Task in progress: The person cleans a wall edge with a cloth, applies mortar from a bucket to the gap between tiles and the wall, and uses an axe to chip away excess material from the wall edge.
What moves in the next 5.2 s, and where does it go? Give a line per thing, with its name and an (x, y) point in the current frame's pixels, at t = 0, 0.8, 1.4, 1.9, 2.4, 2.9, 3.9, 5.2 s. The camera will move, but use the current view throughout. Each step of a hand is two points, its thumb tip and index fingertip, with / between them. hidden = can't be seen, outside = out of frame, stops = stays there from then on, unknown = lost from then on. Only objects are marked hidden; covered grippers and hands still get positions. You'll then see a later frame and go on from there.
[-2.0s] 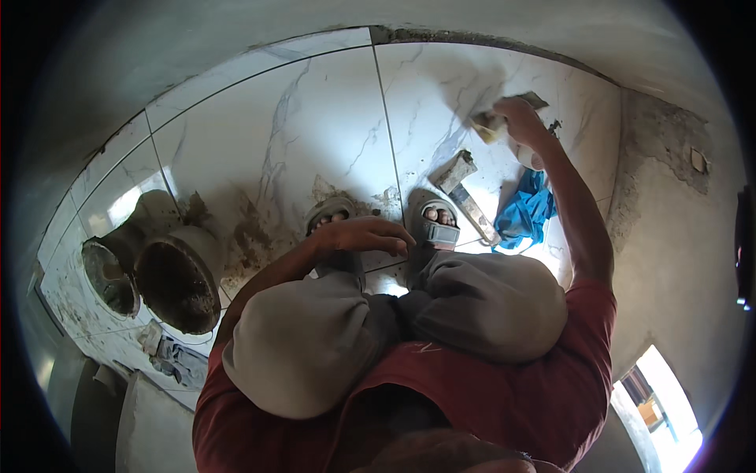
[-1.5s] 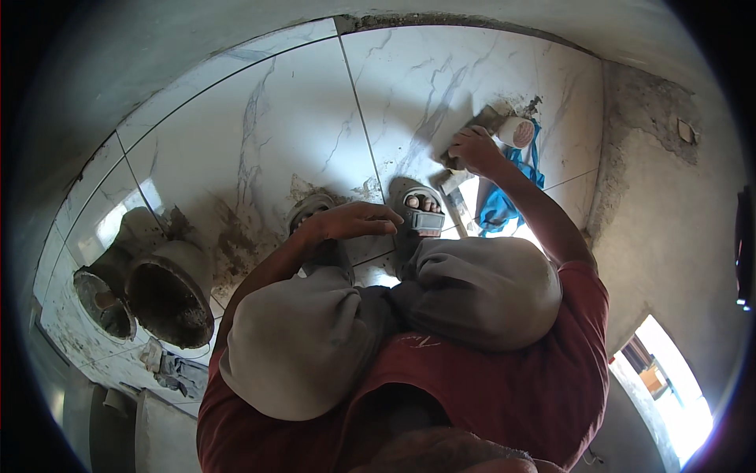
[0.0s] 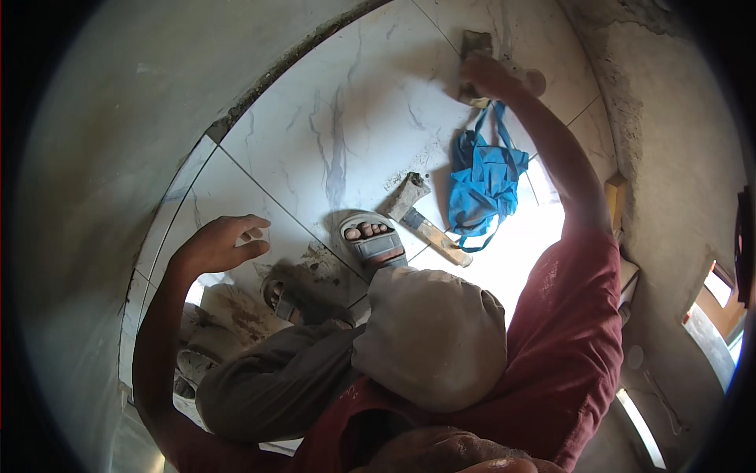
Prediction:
mortar-stained cloth: (476, 65) (500, 67) (500, 61) (286, 105) (393, 3) (373, 11) outside (338, 46)
wooden-handled axe: (422, 225) (412, 220) (405, 222) stops
left hand: (267, 242)/(265, 221) (279, 228)/(273, 218) (273, 249)/(269, 236) (289, 252)/(284, 240) (282, 260)/(278, 247) (280, 254)/(275, 240) (286, 257)/(280, 243) (291, 248)/(287, 234)
right hand: (471, 75)/(464, 73) (416, 228)/(421, 203) (508, 55)/(540, 65) (322, 111)/(295, 98) (410, 18)/(402, 7) (368, 36)/(356, 25) (381, 10)/(374, 4) (364, 61)/(339, 58)

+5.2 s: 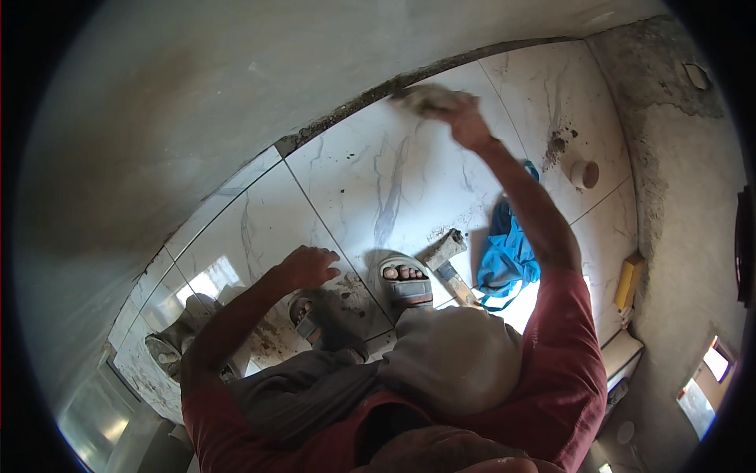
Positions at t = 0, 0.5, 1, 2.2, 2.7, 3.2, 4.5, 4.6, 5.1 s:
mortar-stained cloth: (430, 101) (538, 82) (475, 67) (534, 83) stops
wooden-handled axe: (449, 274) (449, 274) (449, 274) (449, 274) (455, 246) (361, 201) (343, 132) (340, 145) (351, 185)
left hand: (336, 269)/(334, 256) (314, 273)/(311, 261) (298, 292)/(297, 280) (297, 309)/(293, 306) (286, 263)/(279, 252) (258, 253)/(237, 218) (269, 249)/(233, 213) stops
right hand: (444, 117)/(422, 109) (528, 98)/(524, 89) (489, 84)/(485, 71) (485, 255)/(489, 234) (451, 263)/(457, 235) (390, 181)/(389, 162) (381, 128)/(377, 119) (380, 133)/(376, 122) (372, 141)/(362, 132)

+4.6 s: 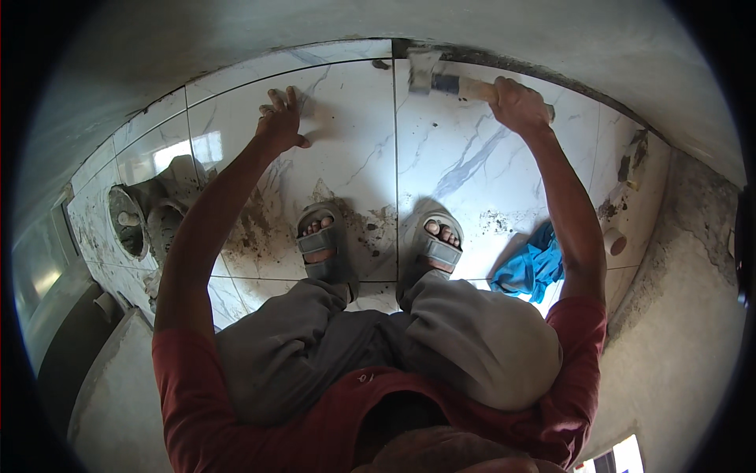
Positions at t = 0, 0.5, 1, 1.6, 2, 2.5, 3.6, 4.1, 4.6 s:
wooden-handled axe: (456, 85) (444, 126) (483, 84) (502, 86) (495, 85) (483, 114) (465, 91) (453, 101) (451, 82)
right hand: (496, 101)/(500, 90) (486, 103)/(486, 90) (521, 101)/(524, 92) (533, 102)/(535, 94) (532, 100)/(536, 94) (523, 100)/(525, 93) (503, 98)/(507, 89) (494, 104)/(499, 93) (490, 98)/(494, 87)

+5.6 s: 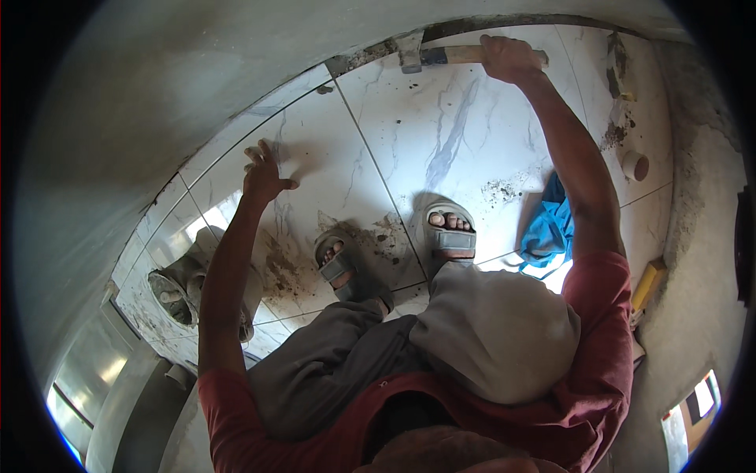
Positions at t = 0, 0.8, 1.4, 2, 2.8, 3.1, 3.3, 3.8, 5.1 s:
wooden-handled axe: (444, 56) (447, 84) (459, 81) (448, 85) (429, 69) (423, 68) (417, 59) (439, 119) (501, 94)
left hand: (294, 184)/(257, 138) (294, 181)/(256, 136) (293, 184)/(256, 138) (292, 185)/(256, 138) (292, 187)/(256, 141) (292, 187)/(256, 140) (293, 184)/(257, 139) (294, 185)/(258, 138) (416, 286)/(421, 261)
right hand: (487, 56)/(485, 46) (482, 57)/(479, 48) (491, 55)/(485, 42) (483, 51)/(476, 40) (475, 58)/(470, 45) (471, 58)/(468, 47) (460, 56)/(458, 46) (466, 125)/(470, 110) (519, 104)/(530, 77)

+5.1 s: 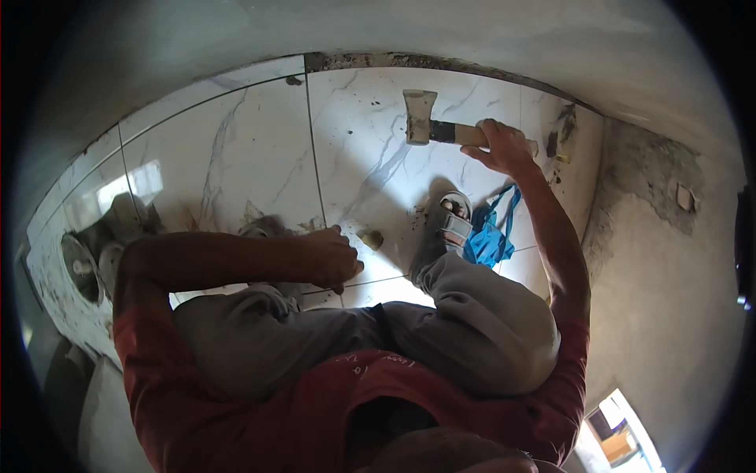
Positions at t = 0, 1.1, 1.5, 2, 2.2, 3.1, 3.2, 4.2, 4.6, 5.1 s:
wooden-handled axe: (452, 132) (433, 84) (428, 104) (426, 97) (421, 83) (416, 83) (411, 101) (432, 109) (442, 87) (455, 84)
left hand: (339, 292)/(345, 268) (472, 334)/(479, 275) (442, 356)/(443, 303) (434, 369)/(431, 318) (433, 368)/(433, 319) (422, 374)/(430, 331) (420, 375)/(427, 333) (442, 369)/(429, 320) (444, 371)/(425, 317) (442, 367)/(418, 311)
right hand: (466, 145)/(484, 125) (445, 97)/(457, 86) (446, 104)/(456, 86) (441, 104)/(454, 86) (432, 98)/(448, 82) (428, 97)/(444, 79) (425, 107)/(437, 84) (447, 111)/(456, 92) (453, 100)/(467, 85) (460, 97)/(474, 80)

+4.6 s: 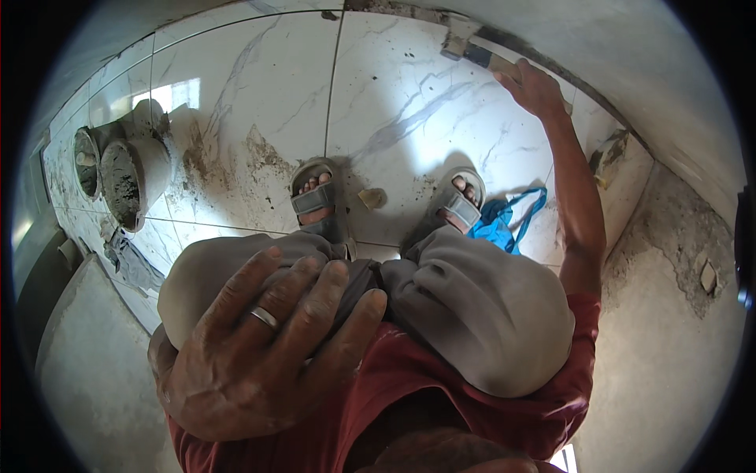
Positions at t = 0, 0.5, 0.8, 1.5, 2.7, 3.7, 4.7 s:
wooden-handled axe: (487, 59) (503, 60) (498, 60) (485, 75) (487, 82) (507, 63) (513, 89)
left hand: (360, 368)/(355, 292) (358, 362)/(345, 280) (363, 354)/(347, 268) (353, 354)/(344, 267) (357, 302)/(339, 210) (374, 270)/(352, 173) (389, 246)/(374, 153)
right hand: (495, 75)/(516, 65) (504, 75)/(525, 64) (502, 79)/(522, 67) (503, 85)/(520, 69) (516, 91)/(531, 75) (520, 85)/(537, 80) (539, 102)/(553, 96)

